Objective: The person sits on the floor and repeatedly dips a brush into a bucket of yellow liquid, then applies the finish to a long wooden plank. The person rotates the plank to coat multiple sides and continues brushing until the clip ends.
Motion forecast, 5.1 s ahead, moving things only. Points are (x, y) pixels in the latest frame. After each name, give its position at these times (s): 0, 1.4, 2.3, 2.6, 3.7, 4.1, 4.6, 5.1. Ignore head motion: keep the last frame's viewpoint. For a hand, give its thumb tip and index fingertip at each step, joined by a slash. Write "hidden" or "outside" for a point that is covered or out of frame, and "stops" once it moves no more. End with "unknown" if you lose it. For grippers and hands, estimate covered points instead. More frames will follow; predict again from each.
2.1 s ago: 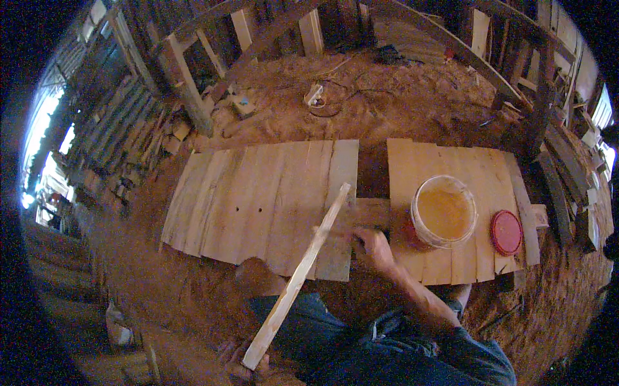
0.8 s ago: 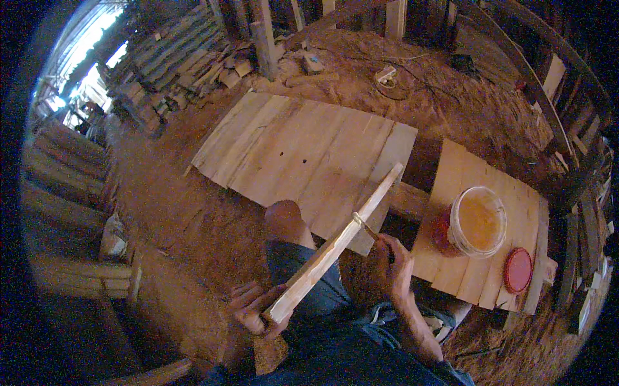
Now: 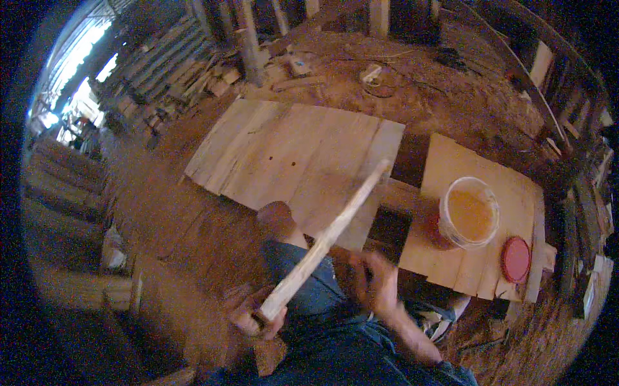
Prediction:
light wooden plank: (331, 236) (298, 203) (331, 204) (316, 217) (309, 226) (312, 229) (317, 234) (320, 239)
small thin brush: (342, 255) (461, 209) (461, 211) (369, 198) (337, 231) (353, 215) (339, 256) (322, 275)
left hand: (275, 304)/(258, 289) (222, 234)/(205, 207) (253, 225)/(235, 198) (231, 258)/(207, 241) (217, 281)/(201, 266) (224, 283)/(210, 272) (235, 296)/(218, 277) (242, 304)/(223, 284)
right hand: (354, 267)/(353, 261) (470, 217)/(471, 216) (465, 226)/(459, 220) (371, 213)/(370, 206) (353, 246)/(353, 243) (361, 232)/(357, 230) (350, 269)/(351, 267) (333, 310)/(338, 305)

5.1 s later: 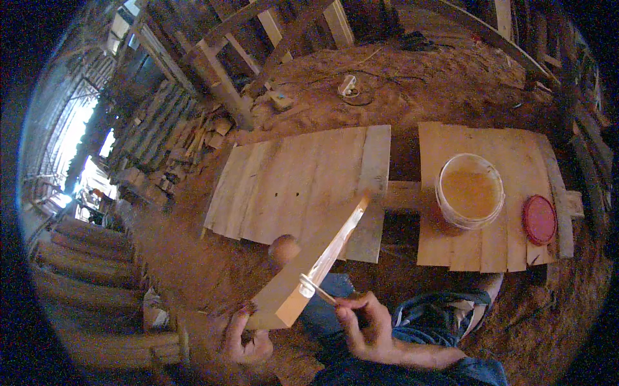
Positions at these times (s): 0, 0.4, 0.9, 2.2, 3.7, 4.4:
light wooden plank: (317, 259) (319, 259) (309, 252) (301, 241) (300, 241) (298, 252)
small thin brush: (319, 290) (288, 343) (365, 204) (365, 206) (374, 200) (402, 233)
left hand: (259, 327)/(239, 313) (264, 330)/(245, 313) (246, 313)/(225, 303) (208, 304)/(193, 294) (197, 292)/(183, 284) (184, 290)/(171, 282)
right hand: (336, 320)/(339, 314) (320, 343)/(324, 336) (369, 216)/(370, 219) (376, 218)/(376, 216) (377, 208)/(378, 205) (408, 246)/(408, 245)

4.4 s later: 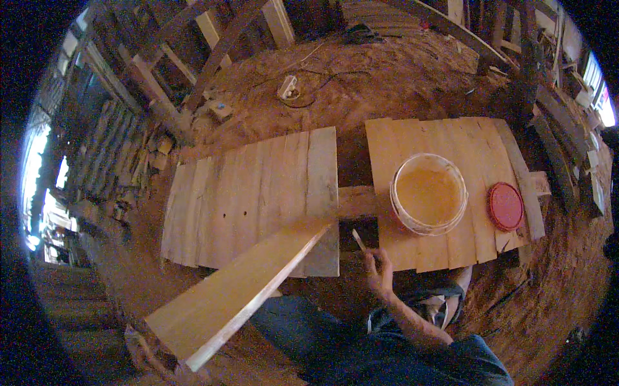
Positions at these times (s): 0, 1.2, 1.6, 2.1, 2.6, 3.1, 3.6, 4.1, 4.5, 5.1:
light wooden plank: (253, 282) (339, 205) (350, 203) (351, 199) (354, 200) (352, 200) (353, 201) (354, 200) stops
small thin brush: (360, 242) (439, 287) (439, 287) (439, 286) (438, 287) (437, 290) (438, 288) (481, 219) (470, 183) (555, 162)
red and white bucket: (428, 195) (428, 195) (428, 195) (428, 195) (428, 195) (428, 195) (428, 195) (428, 195) (424, 195) (517, 165)
left hand: (154, 342)/(139, 336) (341, 283)/(335, 268) (354, 264)/(349, 253) (359, 261)/(354, 250) (362, 258)/(360, 252) (362, 257)/(357, 251) (361, 257)/(357, 251) (345, 266)/(358, 258) (357, 268)/(369, 266) (370, 258)/(375, 258)
right hand: (368, 255)/(368, 253) (444, 297)/(444, 298) (440, 298)/(443, 298) (443, 298)/(444, 295) (443, 300)/(444, 296) (441, 301)/(443, 298) (441, 301)/(444, 298) (468, 221)/(466, 221) (451, 197)/(461, 207) (536, 167)/(542, 176)

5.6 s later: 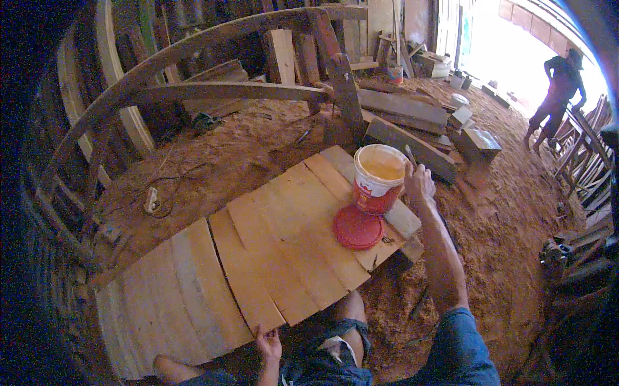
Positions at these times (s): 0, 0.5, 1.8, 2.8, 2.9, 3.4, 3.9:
light wooden plank: (242, 273) (233, 281) (285, 273) (261, 300) (262, 299) (255, 302) (248, 309)
small thin brush: (411, 157) hidden (388, 156) (314, 222) (311, 212) (310, 250) (316, 216)
left hand: (259, 327)/(259, 323) (239, 363)/(243, 356) (267, 375)/(254, 368) (274, 371)/(261, 361) (273, 370)/(260, 362) (273, 369)/(259, 359) (270, 367)/(257, 356)
right hand: (406, 169)/(414, 173) (385, 175)/(387, 172) (395, 162)/(395, 163) (328, 227)/(330, 224) (327, 215)/(328, 212) (324, 258)/(322, 254) (328, 223)/(326, 220)

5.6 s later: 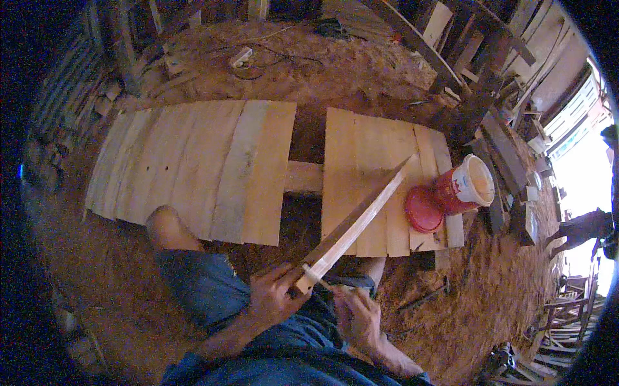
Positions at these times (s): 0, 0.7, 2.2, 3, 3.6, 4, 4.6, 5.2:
light wooden plank: (358, 225) (343, 230) (325, 226) (329, 222) (329, 214) (331, 214) (328, 220) (328, 224)
small thin brush: (320, 281) (381, 219) (388, 192) hidden hidden (460, 185) (461, 180) (404, 184)
left hand: (310, 291)/(303, 267) (277, 297)/(273, 277) (239, 299)/(229, 290) (240, 298)/(227, 282) (234, 286)/(220, 275) (232, 286)/(217, 275) (233, 289)/(222, 274) (243, 291)/(230, 277)
right hand: (338, 299)/(333, 291) (387, 232)/(384, 228) (395, 204)/(393, 200) (421, 191)/(419, 189) (463, 190)/(465, 191) (464, 181)/(464, 182) (465, 185)/(461, 187) (408, 190)/(409, 190)

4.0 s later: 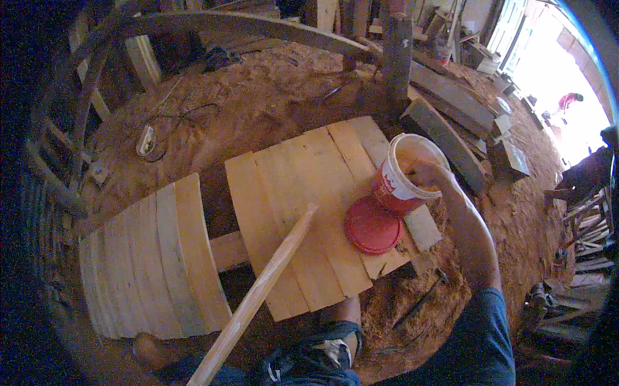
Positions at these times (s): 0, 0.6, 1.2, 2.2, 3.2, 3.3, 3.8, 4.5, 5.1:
light wooden plank: (264, 285) (253, 303) (253, 309) (254, 303) (254, 312) (254, 313) (253, 318) (253, 332) (230, 305)
small thin brush: (410, 174) (397, 184) (331, 216) (317, 228) (284, 285) (261, 328) (300, 250) outside (431, 173)
left hand: (202, 385)/(189, 379) outside/(191, 377) (212, 385)/(198, 378) outside/(194, 375) outside/(206, 378) outside/(206, 377) outside/(207, 380) outside/(221, 381) (178, 370)/(180, 363)
right hand: (412, 168)/(413, 168) (405, 190)/(401, 191) (337, 221)/(340, 219) (327, 236)/(331, 234) (300, 298)/(303, 295) (280, 339)/(278, 333) (309, 261)/(314, 260) outside (446, 180)/(448, 174)

